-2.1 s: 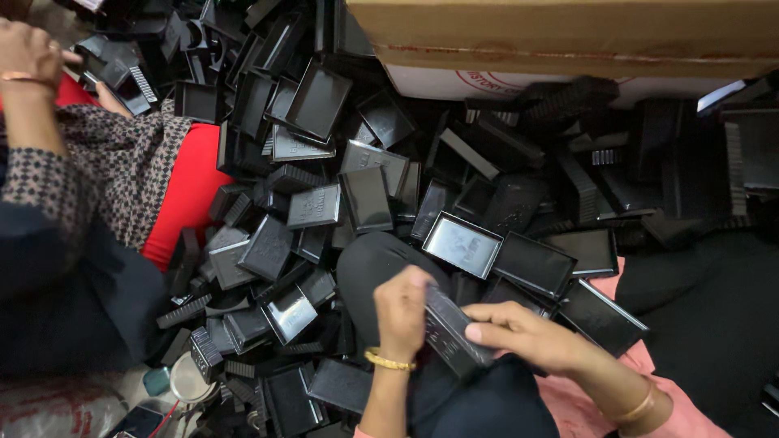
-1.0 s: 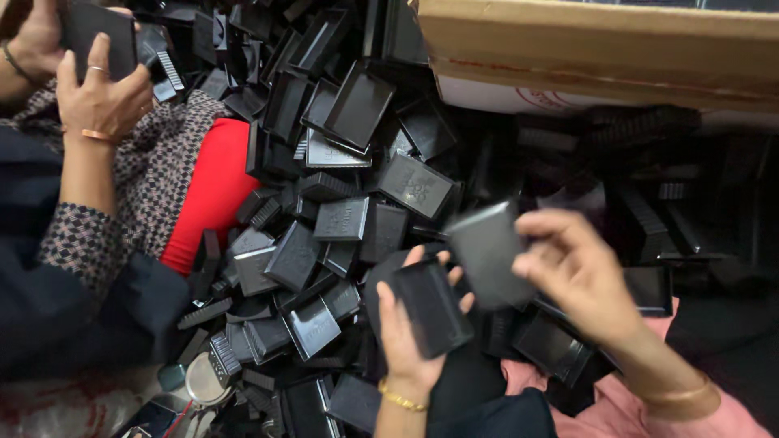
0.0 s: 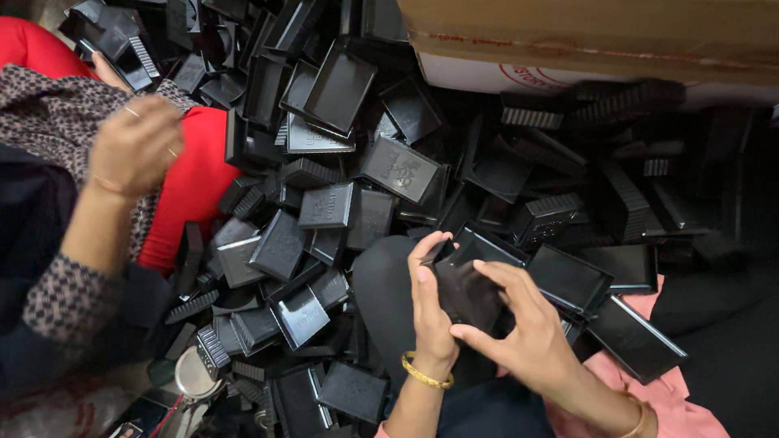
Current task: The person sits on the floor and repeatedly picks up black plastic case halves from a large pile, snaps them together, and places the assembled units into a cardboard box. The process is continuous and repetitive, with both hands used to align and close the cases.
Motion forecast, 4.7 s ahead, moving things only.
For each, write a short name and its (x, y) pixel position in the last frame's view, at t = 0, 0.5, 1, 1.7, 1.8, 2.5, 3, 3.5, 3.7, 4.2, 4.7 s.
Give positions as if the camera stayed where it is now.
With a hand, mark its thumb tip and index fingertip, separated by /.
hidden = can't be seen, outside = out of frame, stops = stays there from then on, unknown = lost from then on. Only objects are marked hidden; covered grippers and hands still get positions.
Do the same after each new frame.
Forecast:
black plastic case base: (455, 290) (432, 316) hidden hidden hidden hidden hidden hidden hidden hidden hidden
black ribbed case lid: (470, 292) (434, 303) hidden hidden hidden hidden hidden hidden hidden hidden hidden
black ribbed case lid: (400, 169) (400, 169) (408, 173) (389, 245) (370, 276) (378, 320) hidden hidden hidden hidden hidden
black plastic case base: hidden hidden hidden (503, 218) (495, 225) (385, 331) hidden hidden hidden hidden hidden
black ribbed case lid: (326, 206) (326, 206) (326, 206) (326, 206) (326, 206) (326, 206) (334, 212) (309, 287) (314, 293) (342, 318) (511, 17)
black plastic case base: hidden hidden hidden (407, 195) (407, 195) (407, 195) (394, 205) (393, 225) (344, 272) (347, 329) (493, 24)
left hand: (417, 269)/(441, 238) (410, 282)/(393, 285) (418, 197)/(439, 144) (378, 254)/(363, 212) (341, 255)/(365, 215) (343, 283)/(342, 301) (326, 229)/(314, 201) (273, 288)/(283, 244) (272, 300)/(289, 251) (294, 300)/(327, 297) (293, 285)/(278, 266)
right hand: (458, 332)/(479, 265) (460, 330)/(455, 299) (493, 210)/(457, 163) (492, 276)/(521, 225) (479, 295)/(506, 226) (408, 350)/(415, 316) (441, 202)/(399, 175) (406, 267)/(388, 191) (365, 324)/(353, 252) (373, 337)/(362, 322) (526, 89)/(482, 95)

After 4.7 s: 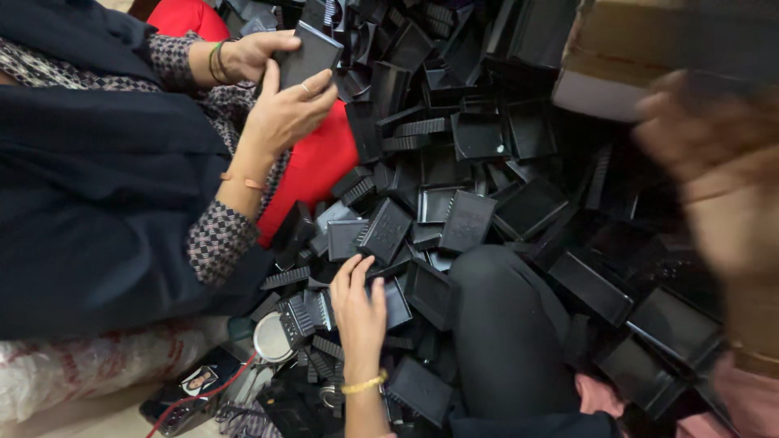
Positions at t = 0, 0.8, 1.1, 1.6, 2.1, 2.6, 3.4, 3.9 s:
black plastic case base: (389, 304) (351, 305) (417, 308) (423, 315) (469, 299) hidden hidden hidden
black ribbed case lid: hidden (515, 282) (466, 309) (431, 312) (472, 289) hidden hidden hidden
black ribbed case lid: (385, 231) (385, 231) (385, 231) (385, 231) (385, 231) (402, 241) (445, 298) (461, 320)
black plastic case base: (478, 135) (478, 135) (478, 135) (478, 135) (478, 135) (478, 135) (514, 266) (471, 320)
left hand: (375, 281)/(365, 259) (314, 336)/(293, 295) (368, 291)/(395, 251) (370, 309)/(404, 264) (439, 279)/(430, 271) (390, 254)/(378, 222) (394, 269)/(432, 253) (407, 268)/(440, 277)
right hand: (717, 129)/(656, 129) (533, 304)/(530, 268) (474, 347)/(477, 281) (440, 358)/(435, 296) (496, 314)/(507, 287) (490, 176)/(484, 147) (504, 315)/(528, 293) (479, 345)/(464, 308)

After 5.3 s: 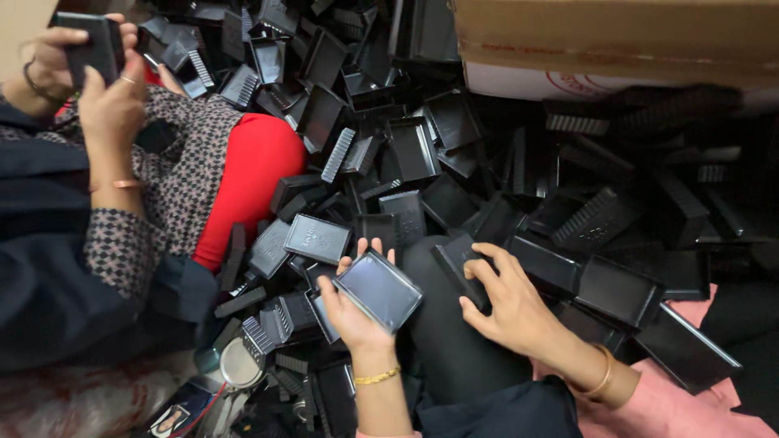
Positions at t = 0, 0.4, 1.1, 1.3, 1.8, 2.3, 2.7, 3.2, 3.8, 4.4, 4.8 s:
black plastic case base: (379, 291) (427, 283) (445, 310) (496, 200) hidden hidden hidden hidden hidden hidden hidden
black ribbed case lid: (465, 270) (443, 286) (448, 295) (497, 194) hidden hidden hidden hidden hidden hidden hidden
black plastic case base: hidden hidden hidden hidden (463, 232) (536, 303) (521, 298) (523, 319) hidden hidden hidden
black ribbed case lid: hidden hidden hidden hidden (667, 123) (594, 325) (562, 295) (528, 308) hidden hidden hidden
black ribbed case lid: hidden hidden hidden hidden hidden hidden (569, 195) (569, 195) (569, 195) (517, 261) (510, 281)
black plastic case base: hidden hidden hidden hidden hidden hidden hidden hidden hidden (623, 238) (525, 281)
left hand: (321, 277)/(344, 260) (367, 257)/(407, 228) (411, 265)/(409, 282) (415, 245)/(423, 227) (454, 217)/(453, 184) (532, 281)/(554, 259) (479, 254)/(522, 247) (479, 252)/(492, 270) (534, 243)/(527, 237) (482, 270)/(473, 228) (476, 261)/(498, 232)
right hand: (464, 302)/(469, 271) (455, 339)/(456, 273) (473, 323)/(469, 288) (539, 223)/(555, 183) (629, 174)/(633, 153) (617, 303)/(615, 259) (557, 331)/(574, 273) (546, 345)/(537, 303) outside (610, 283)/(633, 226) (519, 326)/(534, 267)

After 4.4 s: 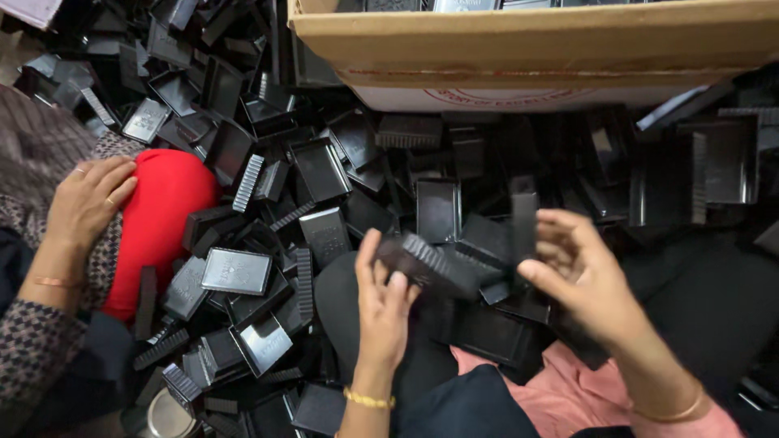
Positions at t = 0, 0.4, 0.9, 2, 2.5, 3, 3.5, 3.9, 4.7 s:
black ribbed case lid: (426, 264) (426, 284) (436, 306) hidden hidden hidden hidden hidden hidden
black plastic case base: (523, 229) (445, 280) (435, 317) hidden hidden hidden hidden hidden hidden
black plastic case base: hidden hidden hidden (436, 286) (499, 295) (521, 329) (607, 119) hidden hidden
black ribbed case lid: hidden hidden hidden (584, 216) (574, 266) (528, 324) (616, 113) hidden hidden
black plastic case base: hidden hidden hidden (490, 257) (490, 257) (490, 257) (490, 257) (490, 255) (510, 318)
black ribbed case lid: hidden hidden hidden hidden hidden (594, 266) (594, 266) (578, 268) (516, 315)
left hand: (401, 276)/(391, 237) (396, 269)/(417, 238) (392, 271)/(392, 288) (421, 271)/(429, 226) (454, 250)/(489, 247) (489, 257)/(510, 271) (477, 256)/(474, 230) (498, 284)/(489, 231) (491, 257)/(522, 269)
right hand: (517, 271)/(531, 216) (443, 325)/(451, 266) (449, 342)/(454, 297) (594, 236)/(617, 222) (573, 319)/(597, 271) (541, 341)/(518, 298) (670, 182)/(667, 133) (552, 296)/(596, 237) (535, 356)/(524, 302)

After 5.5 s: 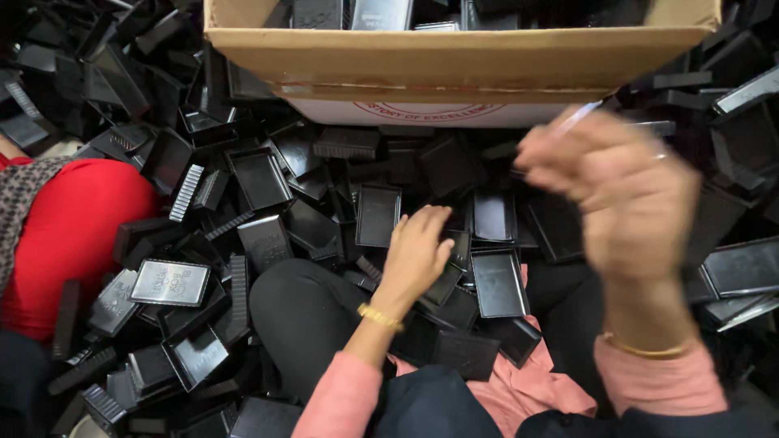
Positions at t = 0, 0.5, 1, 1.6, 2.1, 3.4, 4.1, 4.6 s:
black plastic case base: hidden (353, 273) (428, 296) (447, 330) (560, 57) hidden hidden hidden
black ribbed case lid: (494, 215) (497, 204) (461, 287) (454, 323) (560, 53) hidden hidden hidden
black plastic case base: hidden hidden hidden hidden (412, 293) (414, 305) (429, 327) hidden
black ribbed case lid: hidden hidden hidden hidden hidden (448, 298) (432, 316) hidden
left hand: (448, 242)/(444, 210) (350, 285)/(338, 230) (394, 269)/(423, 238) (420, 269)/(416, 277) (396, 267)/(382, 244) (387, 275)/(411, 246) (380, 272)/(390, 294) (381, 225)/(356, 189)
right hand: (591, 156)/(560, 142) (514, 229)/(516, 198) (456, 322)/(475, 276) (455, 346)/(442, 321) (576, 115)/(552, 121) (449, 341)/(461, 281) (440, 349)/(447, 319) (520, 150)/(507, 118)

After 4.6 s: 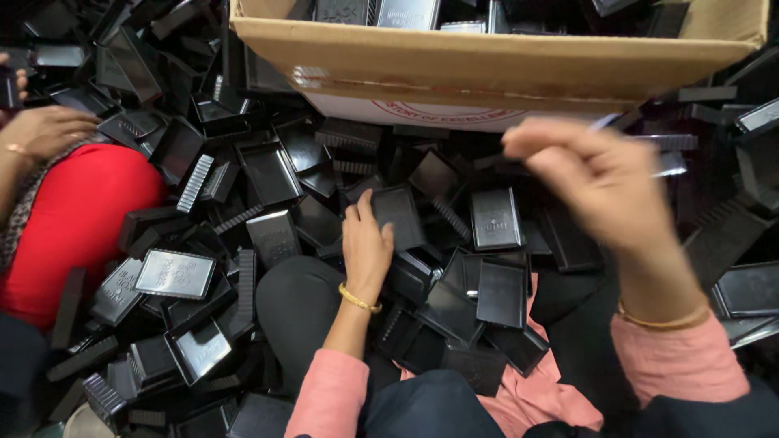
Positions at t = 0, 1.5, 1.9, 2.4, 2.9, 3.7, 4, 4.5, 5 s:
black plastic case half: (397, 217) (381, 210) stops
black plastic case base: hidden (428, 308) (434, 338) (501, 152) hidden hidden hidden hidden hidden
black ribbed case lid: hidden (457, 303) (440, 334) (508, 146) hidden hidden hidden hidden hidden
black ribbed case lid: hidden hidden (472, 263) (472, 263) (469, 268) (456, 321) (457, 336) (484, 181) hidden
black plastic case base: hidden (512, 300) (512, 300) (512, 300) (549, 300) (463, 320) (447, 340) (482, 184) hidden
black ribbed case lid: hidden hidden hidden hidden hidden (496, 298) (496, 298) (496, 298) (470, 265)
left hand: (389, 225)/(366, 188) (389, 266)/(424, 256) (408, 270)/(428, 293) (390, 256)/(396, 238) (466, 298)/(449, 234) (436, 279)/(453, 259) (425, 273)/(436, 289) (393, 268)/(406, 246) (446, 286)/(446, 260)
right hand: (542, 158)/(530, 124) (454, 359)/(469, 295) (461, 360)/(437, 330) (554, 202)/(559, 157) (564, 283)/(566, 258) (462, 350)/(471, 294) (463, 359)/(449, 328) (511, 207)/(521, 181) (561, 246)/(555, 243)

